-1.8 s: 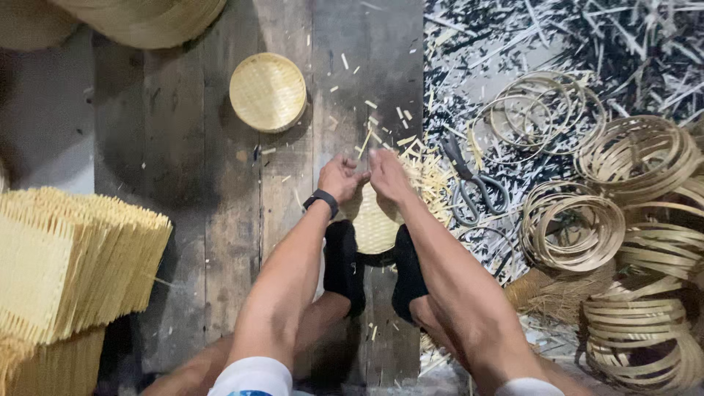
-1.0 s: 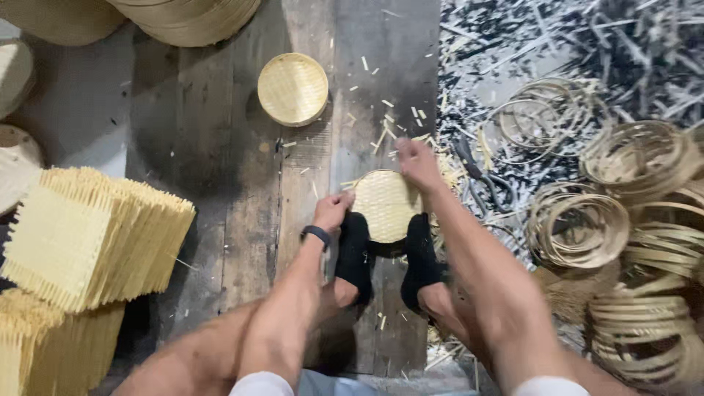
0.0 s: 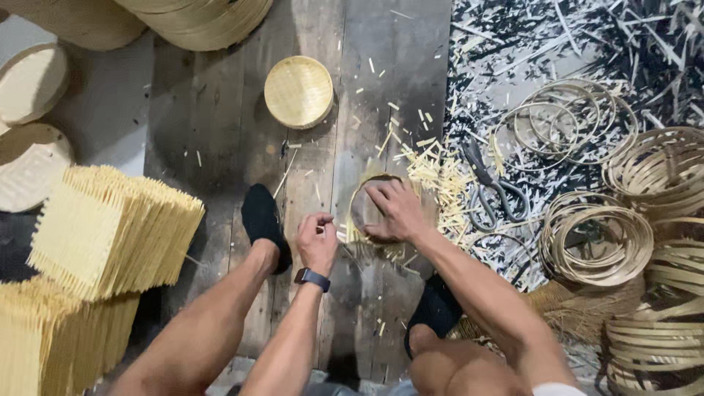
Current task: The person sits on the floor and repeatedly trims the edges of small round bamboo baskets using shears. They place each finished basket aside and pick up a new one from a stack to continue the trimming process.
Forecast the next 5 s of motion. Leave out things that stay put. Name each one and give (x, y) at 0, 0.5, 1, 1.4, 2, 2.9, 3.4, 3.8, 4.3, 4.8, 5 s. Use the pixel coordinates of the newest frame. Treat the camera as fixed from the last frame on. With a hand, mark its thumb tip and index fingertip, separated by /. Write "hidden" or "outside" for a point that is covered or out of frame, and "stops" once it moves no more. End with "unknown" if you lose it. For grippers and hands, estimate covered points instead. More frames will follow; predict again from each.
round woven bamboo basket: (381, 211) (409, 207) (412, 209) (411, 213) (412, 214) (413, 210) (412, 212) (414, 213) (412, 211) (415, 216) (419, 221)
round wooden mold with block handle: (381, 207) (408, 205) (412, 209) (411, 212) (412, 213) (413, 209) (413, 212) (414, 213) (413, 212) (417, 216) (421, 221)
large metal shears: (487, 184) (493, 182) (490, 218) (467, 254) (466, 216) (462, 217) (468, 214) (456, 211) (464, 227) (471, 218) (463, 217)
left hand: (327, 222)/(328, 217) (414, 224)/(385, 198) (425, 228)/(401, 187) (421, 233)/(409, 193) (418, 235)/(415, 192) (418, 233)/(420, 194) (424, 242)/(415, 197) (431, 233)/(402, 194) (428, 233)/(399, 196) (423, 241)/(408, 195) (421, 245)/(417, 198)
right hand: (366, 229)/(368, 185) (478, 198)/(498, 184) (478, 239)/(488, 237) (452, 261)/(462, 263) (475, 223)/(492, 224) (474, 229)/(493, 235) (482, 223)/(497, 228) (460, 226)/(488, 217) (479, 239)/(486, 246) (478, 225)/(493, 223) (478, 226)/(495, 229)

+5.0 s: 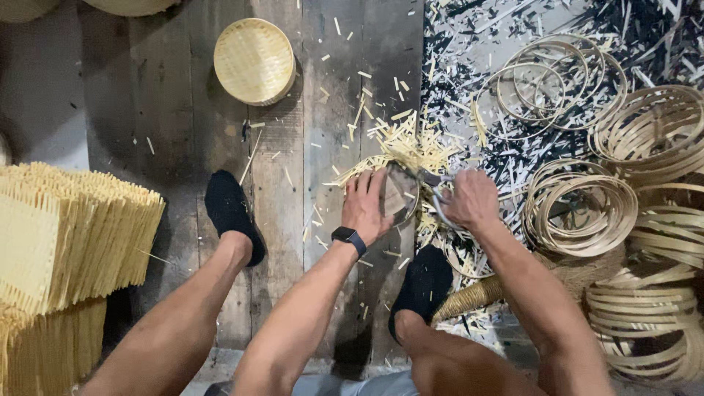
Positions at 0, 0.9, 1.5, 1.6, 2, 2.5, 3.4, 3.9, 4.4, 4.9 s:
round woven bamboo basket: (385, 194) (378, 198) (374, 196) (371, 195) (373, 193) (377, 196) (391, 211) (390, 210) (390, 207) (381, 207)
round wooden mold with block handle: (387, 194) (379, 198) (375, 196) (372, 195) (375, 193) (378, 196) (391, 215) (390, 212) stops
large metal shears: (433, 184) (435, 185) (427, 183) (426, 182) (433, 181) (443, 177) (461, 151) stops
left hand: (389, 218)/(381, 169) (384, 217)/(378, 171) (398, 216)/(387, 178) (387, 217)/(385, 178) (385, 221)/(370, 171) (388, 226)/(385, 175) (385, 180)/(381, 173) (358, 204)/(354, 210) (360, 211)/(364, 211) (358, 224)/(355, 225)
right hand: (449, 192)/(466, 194) (451, 191)/(465, 193) (428, 188)/(452, 179) (444, 192)/(455, 191) (444, 190)/(458, 185) (445, 190)/(467, 179) (426, 195)/(423, 192) (425, 213)/(424, 214) (422, 216)/(418, 221) (420, 215)/(424, 210)

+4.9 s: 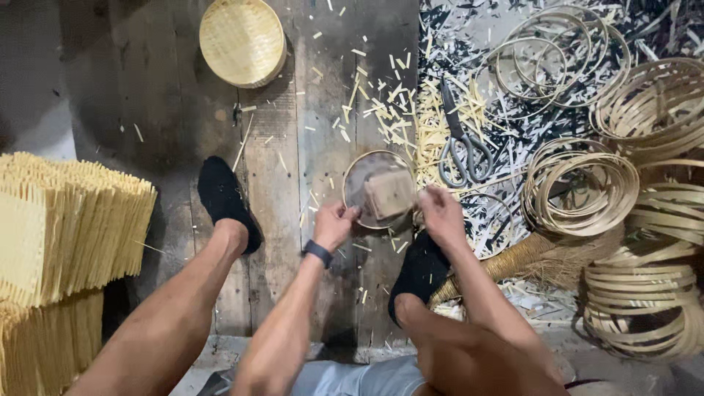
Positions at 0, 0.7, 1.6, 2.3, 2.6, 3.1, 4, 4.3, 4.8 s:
round woven bamboo basket: (377, 190) (344, 183) (222, 27) (250, 28) (248, 25) (240, 31) (236, 54) stops
round wooden mold with block handle: (386, 191) (426, 193) (366, 206) (372, 206) (372, 206) (372, 206) (404, 205) (398, 214) hidden
woven bamboo mat: hidden hidden hidden hidden hidden hidden (75, 233) outside (364, 180)
left hand: (353, 208)/(350, 210) (318, 155)/(317, 155) (244, 84)/(250, 70) (221, 41)/(204, 39) (220, 42)/(223, 45) (210, 42)/(206, 46) (30, 295)/(16, 306) outside (313, 186)/(311, 178)
right hand: (417, 198)/(421, 193) (439, 202)/(431, 182) (356, 225)/(374, 179) (279, 18)/outside (286, 11)/outside (281, 15)/(287, 13) (435, 203)/(427, 193) (418, 204)/(424, 199) (406, 200)/(404, 195)

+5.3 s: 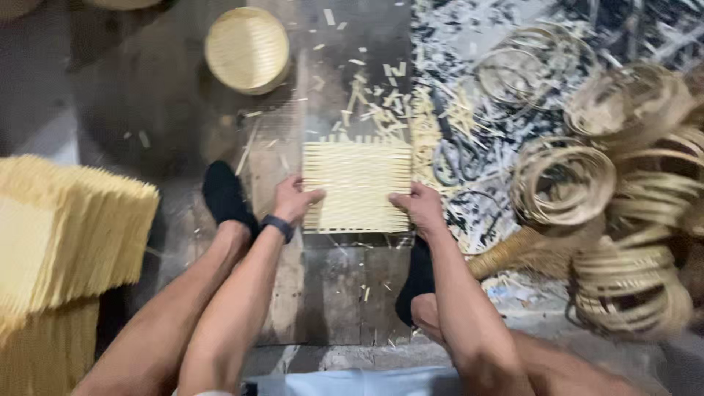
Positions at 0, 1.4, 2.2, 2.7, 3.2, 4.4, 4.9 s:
woven bamboo mat: (356, 185) (358, 204) (358, 204) (358, 204) (358, 204) (362, 192) (362, 200)
thin bamboo hoop: hidden (400, 244) (381, 172) (374, 211) (361, 197) (368, 188) (366, 195)
left hand: (322, 194)/(313, 179) (372, 193)/(390, 205) (315, 168)/(335, 175) (325, 159)/(325, 179) (323, 192)/(319, 187) (330, 187)/(319, 187) (328, 193)/(313, 185)
right hand: (392, 199)/(394, 192) (405, 205)/(398, 193) (447, 157)/(420, 170) (424, 164)/(407, 188) (398, 191)/(404, 184) (402, 187)/(408, 189) (406, 192)/(425, 182)

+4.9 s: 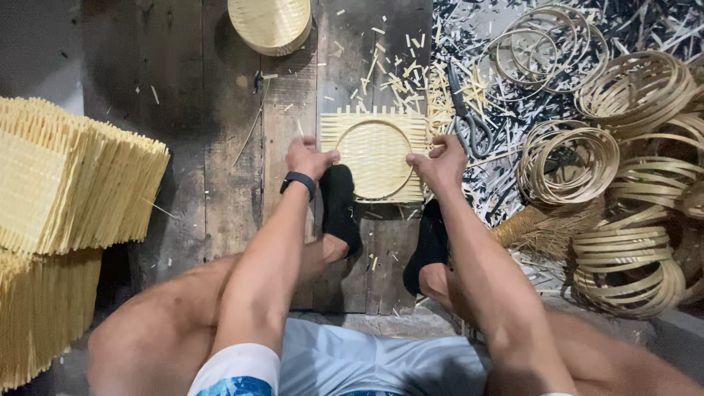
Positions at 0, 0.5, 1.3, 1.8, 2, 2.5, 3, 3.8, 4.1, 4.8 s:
woven bamboo mat: (373, 155) (369, 153) (368, 154) (379, 147) (378, 146) (378, 136) (374, 141) (363, 150) (384, 135) (397, 140)
thin bamboo hoop: (373, 158) (369, 158) (370, 162) (378, 158) (377, 159) (376, 151) (372, 156) (364, 159) (380, 132) (384, 149)
left hand: (335, 155)/(320, 147) (331, 151)/(326, 146) (334, 148)/(332, 143) (371, 121)/(370, 118) (371, 120)/(370, 118) (369, 114)/(368, 113) (367, 118)/(364, 118) (334, 141)/(334, 147) (376, 132)/(360, 98) (309, 148)/(310, 141)
right hand: (413, 157)/(433, 147) (406, 156)/(412, 150) (407, 154)/(417, 151) (366, 192)/(363, 204) (366, 196)/(364, 208) (384, 141)/(388, 144) (385, 110)/(387, 120) (354, 102)/(365, 105) (535, 119)/(549, 112) (364, 166)/(363, 127)

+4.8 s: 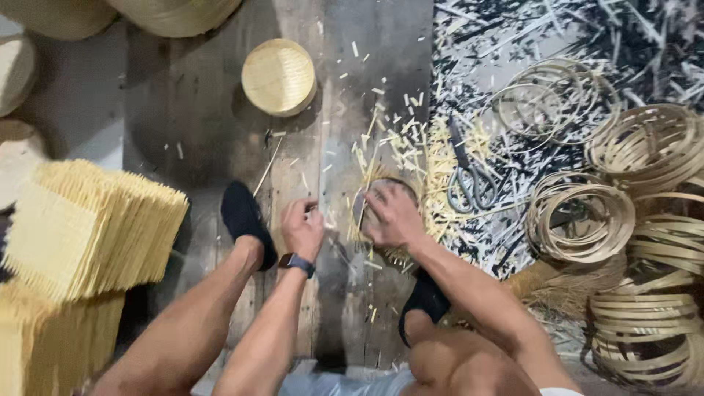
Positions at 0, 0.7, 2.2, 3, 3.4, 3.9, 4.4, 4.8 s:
round wooden mold with block handle: (385, 208) (400, 213) (407, 213) (408, 212) (402, 210) (405, 211) (404, 215) (403, 206)
large metal shears: (464, 167) (473, 168) (458, 238) (463, 216) (455, 207) (459, 209) (445, 204) (452, 205)
woven bamboo mat: (385, 215) (400, 218) (408, 215) (408, 214) (402, 210) (404, 211) (402, 215) (402, 206)
thin bamboo hoop: (385, 211) (400, 214) (407, 213) (408, 212) (402, 210) (404, 211) (403, 215) (402, 206)
left hand: (315, 210)/(315, 203) (386, 191)/(375, 179) (427, 234)/(394, 194) (412, 236)/(400, 190) (407, 245)/(400, 184) (405, 232)/(398, 185) (391, 236)/(417, 195) (416, 228)/(390, 181)
right hand: (366, 226)/(365, 191) (475, 196)/(492, 182) (461, 255)/(470, 255) (473, 222)/(486, 221) (471, 214)/(481, 216) (469, 218)/(485, 215) (462, 218)/(481, 214) (461, 218)/(480, 213)

